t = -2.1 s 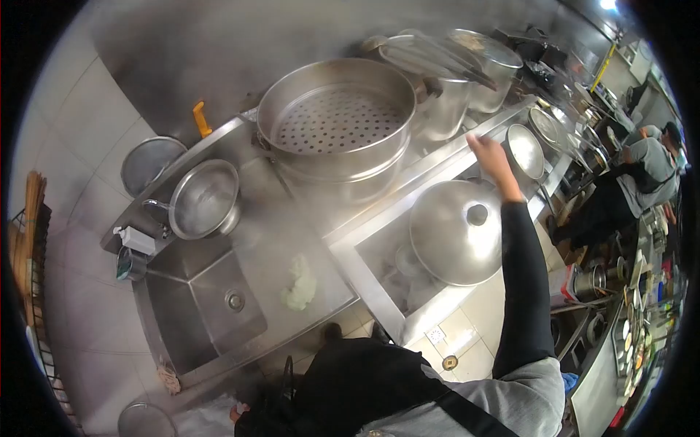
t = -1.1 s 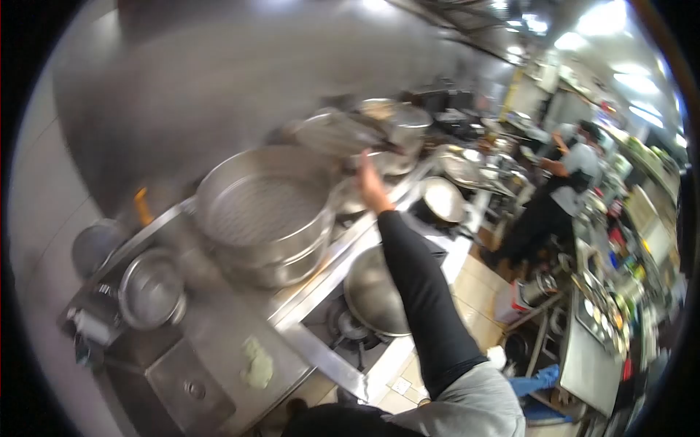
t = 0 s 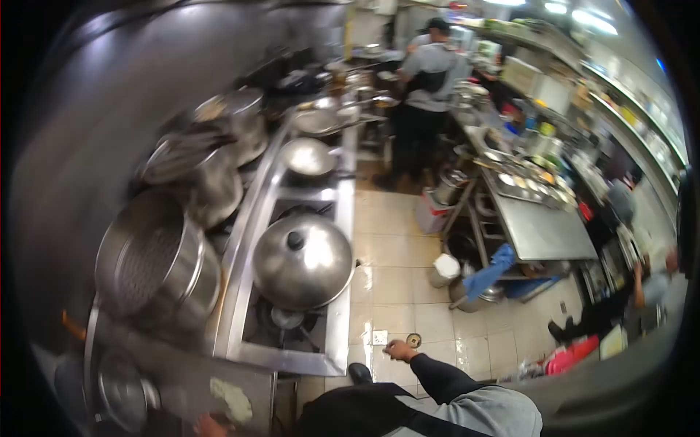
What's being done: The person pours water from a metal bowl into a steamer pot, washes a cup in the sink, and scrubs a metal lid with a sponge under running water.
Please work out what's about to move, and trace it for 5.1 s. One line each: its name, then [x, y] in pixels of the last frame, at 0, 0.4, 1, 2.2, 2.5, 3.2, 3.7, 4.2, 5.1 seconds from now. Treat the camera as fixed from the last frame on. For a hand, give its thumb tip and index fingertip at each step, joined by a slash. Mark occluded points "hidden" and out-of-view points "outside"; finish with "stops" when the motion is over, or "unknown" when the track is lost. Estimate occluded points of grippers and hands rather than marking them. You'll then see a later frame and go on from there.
left hand: [233, 428]/[208, 414] [241, 430]/[213, 413] [228, 427]/[216, 421] [132, 427]/[138, 429] [146, 418]/[132, 432] [146, 415]/[129, 431] [146, 417]/[138, 421] [147, 416]/[145, 418] [147, 416]/[139, 421]
right hand: [384, 351]/[388, 352] [397, 342]/[397, 340] [383, 341]/[386, 340] [385, 365]/[389, 367] [388, 362]/[391, 364] [390, 365]/[393, 369] [393, 368]/[396, 372] [394, 370]/[397, 371] [384, 365]/[385, 366]

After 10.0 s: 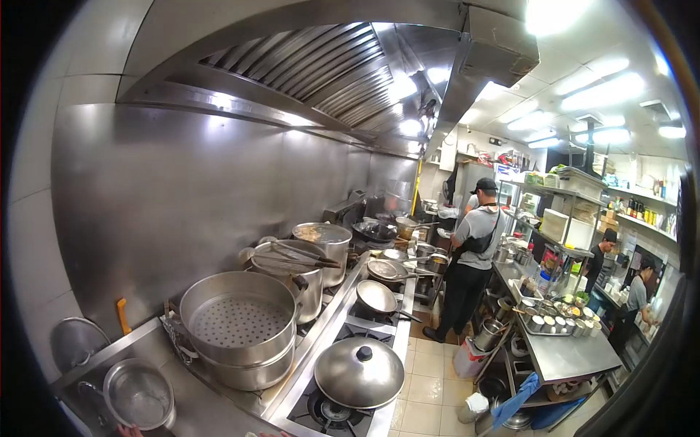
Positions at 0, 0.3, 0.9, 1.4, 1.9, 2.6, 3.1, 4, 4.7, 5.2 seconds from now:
stainless steel mixing bowl: [139, 395] [139, 395] [140, 396] [140, 396] [140, 396] [140, 396] [140, 396] [173, 431] [289, 331] [312, 303]
left hand: [131, 426]/[117, 423] [133, 425]/[124, 418] [130, 427]/[127, 426] outside unknown
right hand: outside outside/[284, 429] outside [302, 312]/[306, 310] [288, 241]/[281, 243] [315, 292]/[315, 294] [235, 426]/[240, 431] [205, 418]/[202, 415] [332, 286]/[333, 287] [329, 247]/[333, 247]

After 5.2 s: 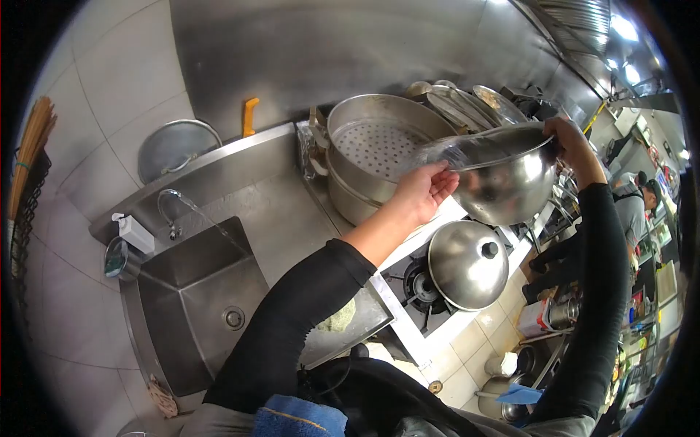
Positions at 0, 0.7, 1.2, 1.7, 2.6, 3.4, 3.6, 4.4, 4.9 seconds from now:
stainless steel mixing bowl: [501, 174] [481, 128] [431, 77] [259, 190] [182, 320] [232, 207] stops
left hand: [443, 162]/[443, 167] [418, 181]/[428, 182] [332, 190]/[340, 190] [233, 266]/[228, 255] [190, 372]/[189, 369] [227, 239]/[225, 234] [222, 245]/[229, 251] unknown
right hand: [547, 126]/[552, 129] [494, 88]/[499, 86] [433, 103]/[437, 100] [389, 197]/[391, 196] [496, 96]/[482, 88] [450, 377]/[443, 382] [407, 419]/[398, 426] unknown

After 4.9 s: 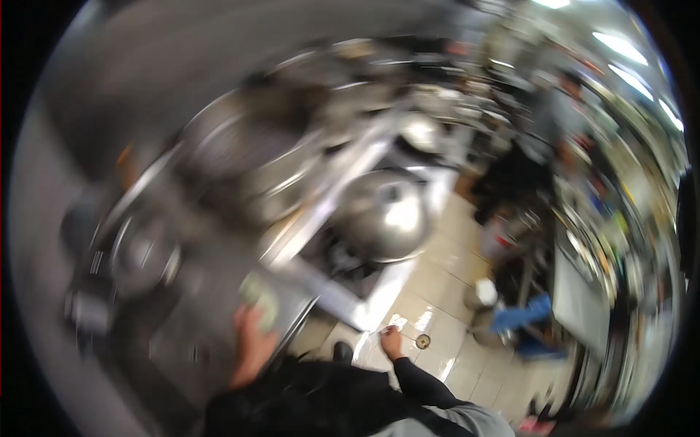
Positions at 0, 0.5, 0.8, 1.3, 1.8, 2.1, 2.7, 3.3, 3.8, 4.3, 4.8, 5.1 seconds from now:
left hand: [272, 331]/[259, 312] [218, 327]/[204, 309] [221, 331]/[210, 316] [225, 332]/[211, 313] [226, 332]/[204, 307] [225, 334]/[205, 310] [226, 332]/[207, 304] [226, 332]/[206, 302] [226, 333]/[207, 306] stops
right hand: [382, 332]/[387, 329] [387, 354]/[389, 354] [381, 354]/[385, 354] [377, 349]/[379, 352] [380, 356]/[383, 360] [383, 354]/[385, 358] [381, 362]/[385, 364] [382, 360]/[385, 362] stops

